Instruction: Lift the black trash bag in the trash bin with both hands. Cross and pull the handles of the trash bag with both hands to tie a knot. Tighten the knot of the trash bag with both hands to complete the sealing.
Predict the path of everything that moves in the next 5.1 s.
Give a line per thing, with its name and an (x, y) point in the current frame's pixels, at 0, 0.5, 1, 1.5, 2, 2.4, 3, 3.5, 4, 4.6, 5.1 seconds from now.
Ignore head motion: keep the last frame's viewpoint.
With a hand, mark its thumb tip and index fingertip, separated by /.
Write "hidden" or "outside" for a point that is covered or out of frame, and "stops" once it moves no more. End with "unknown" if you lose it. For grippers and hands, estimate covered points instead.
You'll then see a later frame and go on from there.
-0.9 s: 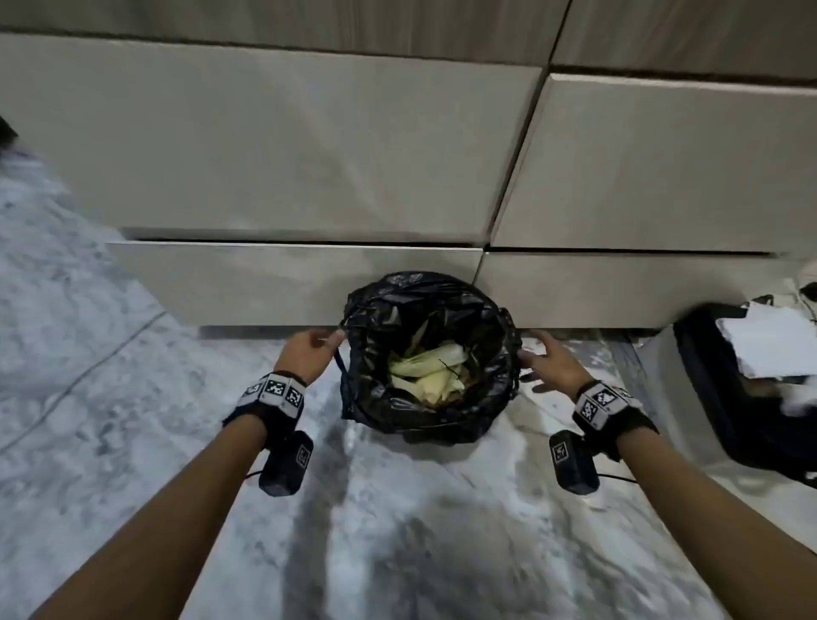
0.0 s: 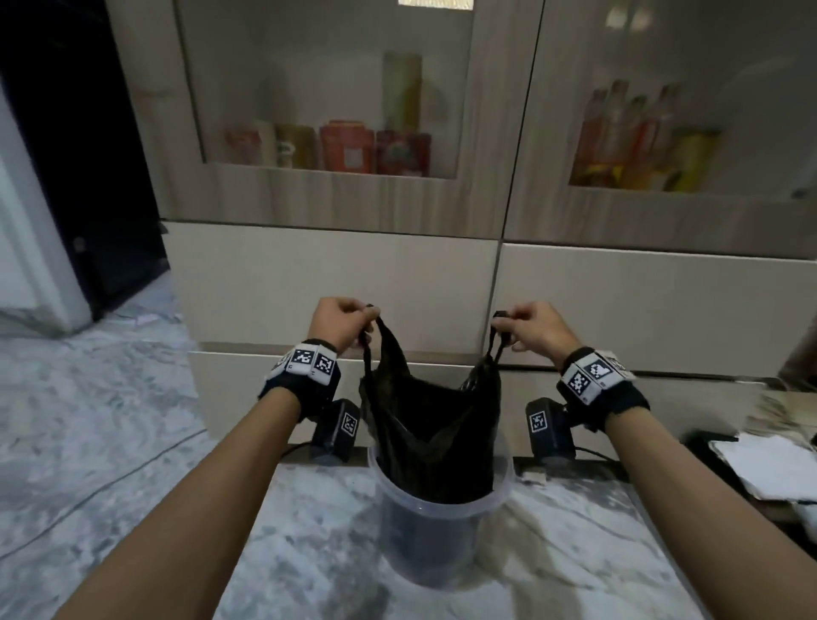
black plastic trash bag: (431, 437) (439, 441) (443, 447) (441, 444) (442, 443) (433, 449) stops
left hand: (376, 313)/(372, 322) (425, 315)/(423, 321) (443, 300)/(436, 315) (435, 309)/(434, 316) (449, 335)/(452, 317) (376, 344)/(399, 343) (388, 346)/(391, 354) (418, 338)/(428, 337) (424, 335)/(440, 336) (426, 327)/(424, 336) (436, 351)/(432, 355)
right hand: (493, 323)/(501, 326) (476, 331)/(481, 336) (478, 323)/(488, 335) (462, 325)/(467, 331) (448, 315)/(445, 332) (515, 349)/(510, 343) (488, 351)/(500, 360) (494, 333)/(474, 335) (450, 355)/(440, 335) (431, 352)/(424, 320) (441, 363)/(428, 326)

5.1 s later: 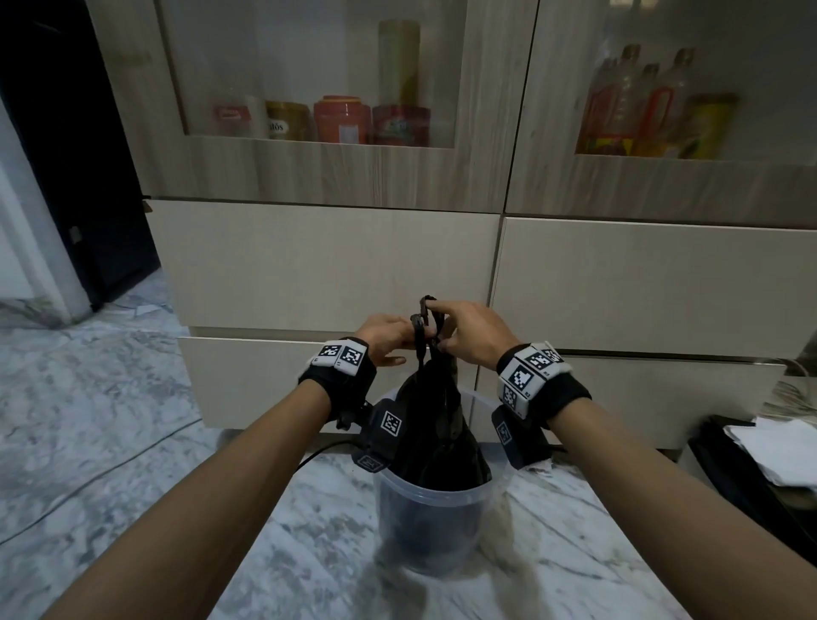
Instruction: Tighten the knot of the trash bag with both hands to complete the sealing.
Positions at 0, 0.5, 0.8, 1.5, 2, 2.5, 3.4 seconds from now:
left hand: (433, 328)/(429, 333) (410, 329)/(412, 326) (420, 326)/(417, 328) (374, 354)/(370, 362) (415, 303)/(415, 309) (379, 357)/(378, 368) (429, 382)/(423, 355)
right hand: (438, 342)/(425, 303) (450, 335)/(455, 339) (472, 321)/(474, 326) (493, 348)/(486, 351) (470, 294)/(463, 306) (501, 358)/(501, 371) (432, 375)/(433, 353)

